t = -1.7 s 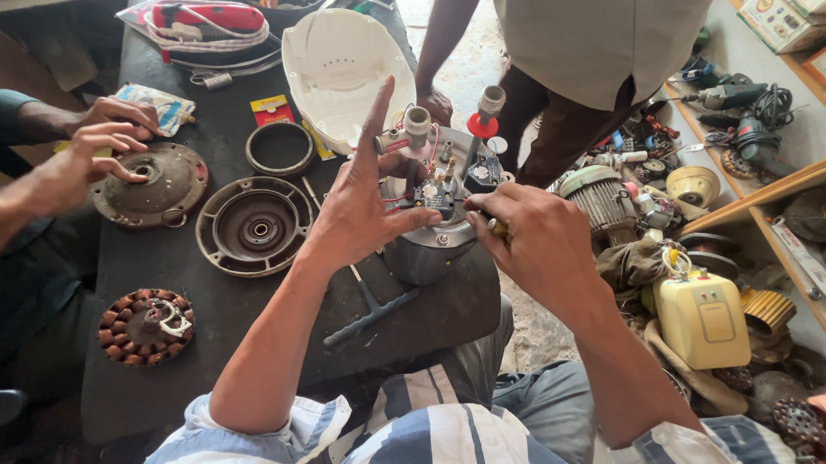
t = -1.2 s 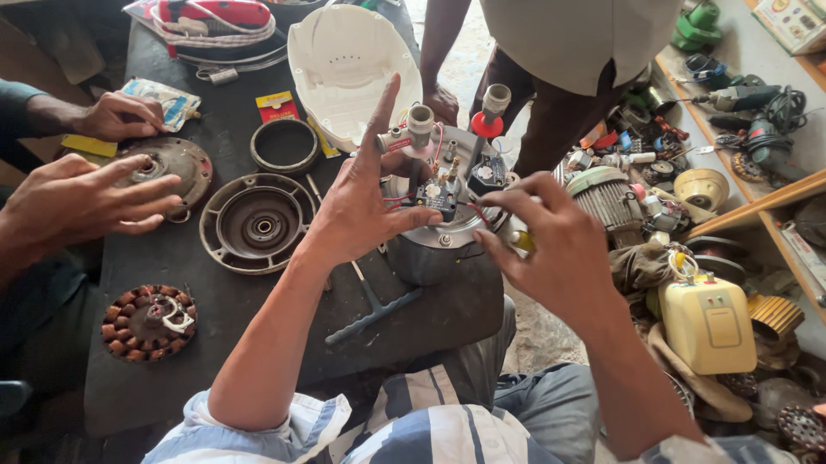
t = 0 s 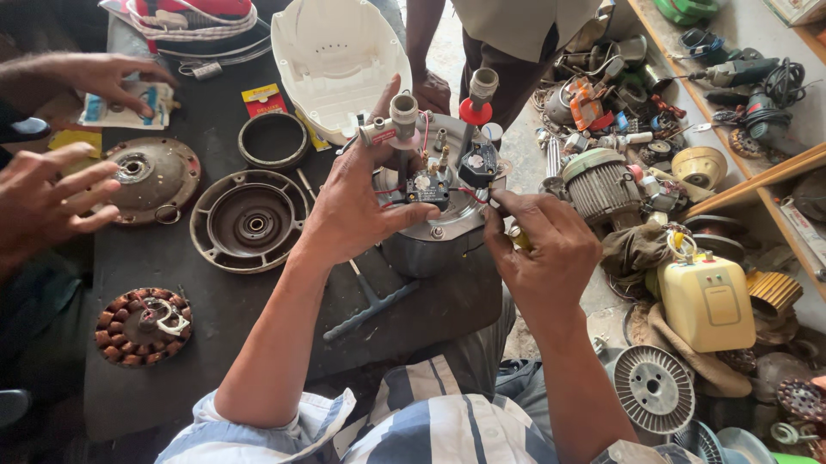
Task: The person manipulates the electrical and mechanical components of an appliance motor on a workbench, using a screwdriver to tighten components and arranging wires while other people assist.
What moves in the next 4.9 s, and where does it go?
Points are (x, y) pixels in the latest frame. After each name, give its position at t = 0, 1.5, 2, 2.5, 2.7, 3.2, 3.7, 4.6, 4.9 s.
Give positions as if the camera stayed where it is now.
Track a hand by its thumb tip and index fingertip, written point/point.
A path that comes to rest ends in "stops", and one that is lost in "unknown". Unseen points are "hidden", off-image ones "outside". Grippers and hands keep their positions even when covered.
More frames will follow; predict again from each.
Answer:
steel water heater tank with pipes and wiring: (435, 204) (456, 193) (459, 193) stops
yellow screwdriver: (518, 236) (562, 206) (593, 133) (562, 124) (560, 122) (533, 116) (527, 111) (517, 119) (525, 116)
left hand: (447, 217)/(401, 85) (494, 212)/(454, 85) (491, 213)/(457, 95) (495, 212)/(453, 94) (497, 210)/(454, 95) stops
right hand: (491, 213)/(497, 190) (518, 189)/(521, 162) (566, 145)/(601, 110) (530, 136)/(574, 77) (528, 130)/(569, 81) (495, 133)/(518, 61) (495, 132)/(510, 55) (499, 139)/(501, 56) (490, 136)/(518, 70)

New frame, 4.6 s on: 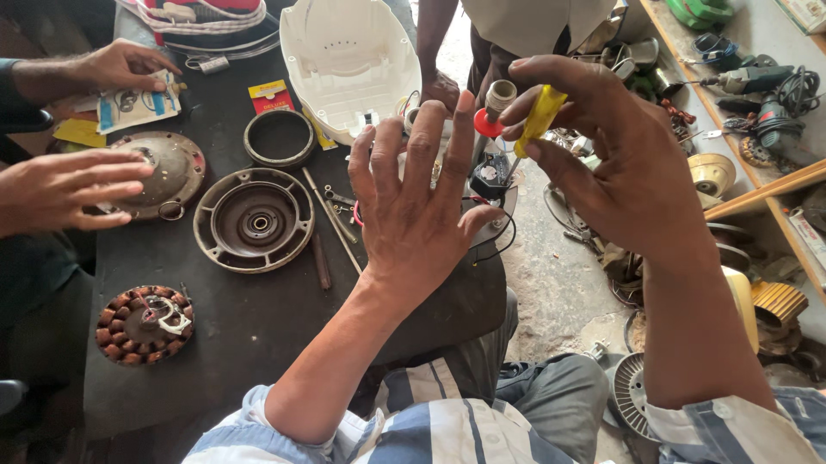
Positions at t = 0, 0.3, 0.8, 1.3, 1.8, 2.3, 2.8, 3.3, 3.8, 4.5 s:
yellow screwdriver: (534, 126) (542, 123) (538, 127) (542, 127) (555, 118) (546, 116) (550, 114) (532, 126) (562, 122) hidden
left hand: (504, 215)/(466, 103) (501, 217)/(467, 104) (499, 207)/(468, 98) (498, 211)/(459, 101) (500, 213)/(465, 108) (501, 212)/(465, 108) (504, 212)/(462, 107) (513, 210)/(470, 112) (516, 202)/(468, 116) (510, 204)/(456, 126)
right hand: (515, 145)/(522, 61) (505, 142)/(537, 76) (526, 143)/(539, 77) (525, 149)/(537, 67) (514, 145)/(542, 69) (511, 136)/(536, 56) (511, 141)/(537, 60) (491, 153)/(505, 85) (542, 147)/(553, 82) (552, 154)/(540, 136)

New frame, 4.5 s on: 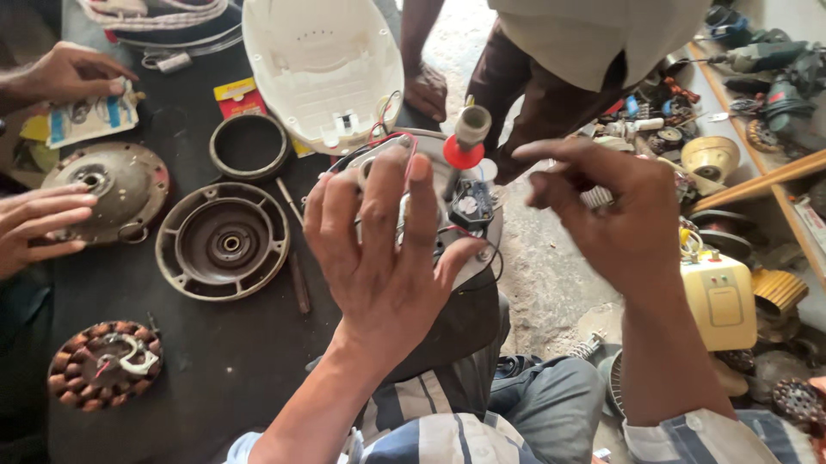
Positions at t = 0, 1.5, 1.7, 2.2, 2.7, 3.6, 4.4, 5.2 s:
steel water heater tank with pipes and wiring: (449, 219) (445, 239) (438, 238) (443, 240) (445, 252) (441, 266) (431, 274) (420, 261)
left hand: (490, 240)/(419, 163) (445, 258)/(417, 165) (445, 259)/(422, 173) (453, 258)/(414, 175) (458, 257)/(399, 178) (448, 282)/(377, 190) (443, 289)/(377, 196) (336, 241)/(231, 155)
right hand: (538, 179)/(523, 159) (476, 244)/(471, 228) (478, 243)/(473, 224) (577, 284)/(585, 258) (574, 319)/(576, 300) (533, 241)/(528, 234) (583, 258)/(540, 227) (509, 211)/(464, 165)

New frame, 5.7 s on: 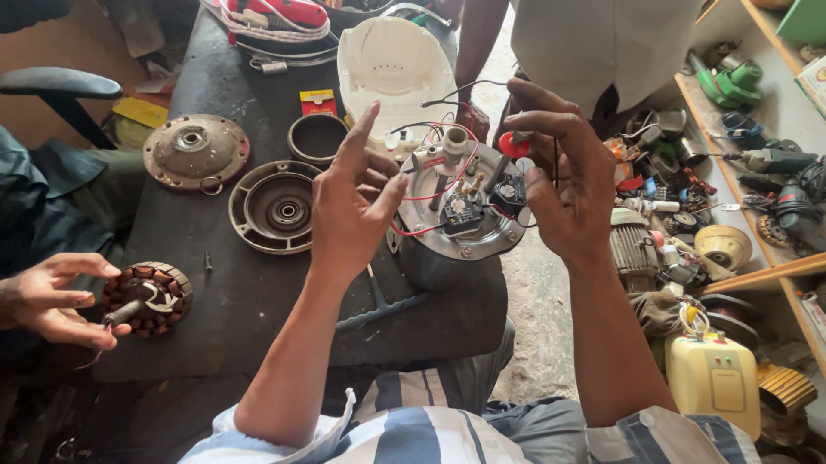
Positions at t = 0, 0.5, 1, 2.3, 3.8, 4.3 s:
left hand: (403, 180)/(372, 102) (414, 180)/(390, 105) (446, 181)/(444, 76) (444, 174)/(434, 84) (425, 168)/(418, 91) (421, 168)/(413, 93)
right hand: (539, 174)/(519, 124) (536, 181)/(520, 135) (532, 187)/(514, 138) (463, 169)/(475, 154) (456, 171)/(468, 153) (451, 168)/(453, 142)

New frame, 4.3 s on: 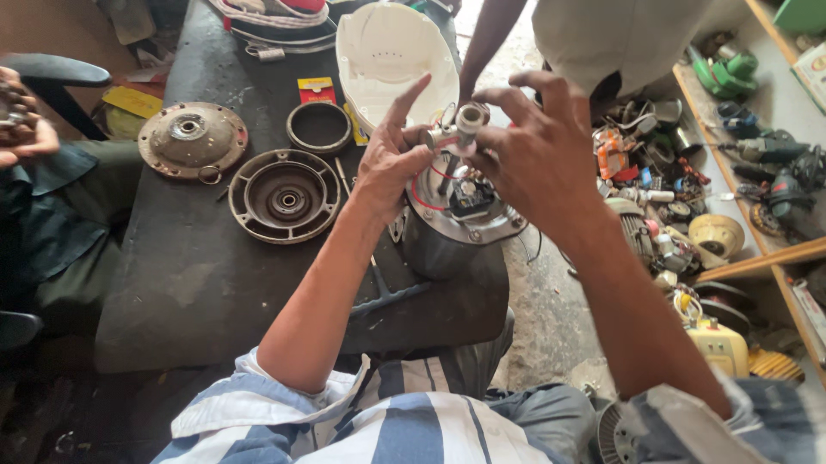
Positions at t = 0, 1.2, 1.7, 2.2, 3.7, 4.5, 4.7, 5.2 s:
left hand: (434, 155)/(424, 78) (430, 161)/(425, 80) (430, 161)/(425, 81) (430, 162)/(424, 81) (434, 164)/(431, 81) (437, 164)/(436, 81) (444, 163)/(440, 83) (452, 152)/(440, 78)
right hand: (465, 155)/(468, 128) (452, 157)/(473, 123) (453, 158)/(479, 121) (460, 160)/(471, 125) (464, 160)/(479, 131) (467, 144)/(473, 132) (471, 147)/(486, 136) (470, 152)/(489, 140)

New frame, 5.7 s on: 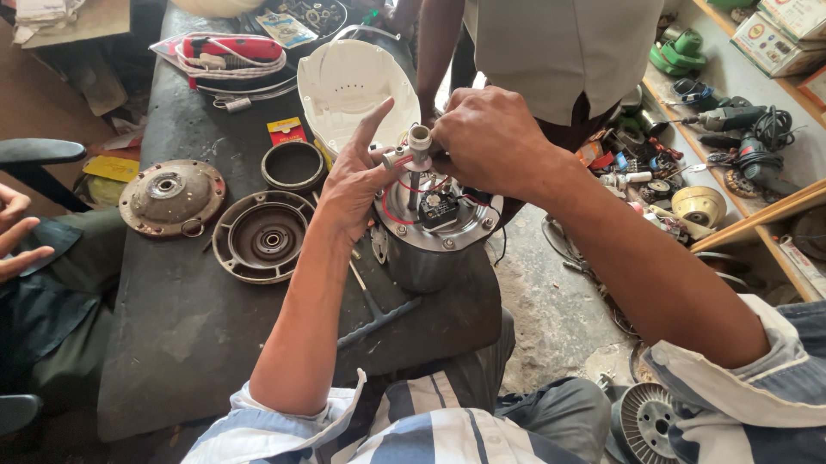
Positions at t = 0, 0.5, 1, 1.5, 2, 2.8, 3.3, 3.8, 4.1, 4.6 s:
steel water heater tank with pipes and wiring: (432, 218) (433, 217) (437, 214) (446, 225) stops
left hand: (410, 170)/(390, 99) (414, 174)/(394, 105) (411, 186)/(408, 108) (417, 195)/(391, 117) (432, 197)/(380, 129) (430, 197)/(370, 135) (401, 198)/(371, 135) (404, 176)/(409, 164) (405, 175)/(405, 146) (406, 174)/(408, 138)
right hand: (428, 168)/(446, 146) (432, 175)/(442, 150) (432, 170)/(449, 150) (432, 168)/(445, 159) (434, 178)/(451, 165) (415, 179)/(450, 156) (431, 172)/(449, 154) (423, 171)/(446, 150) (411, 165)/(425, 143) (426, 161)/(439, 154)

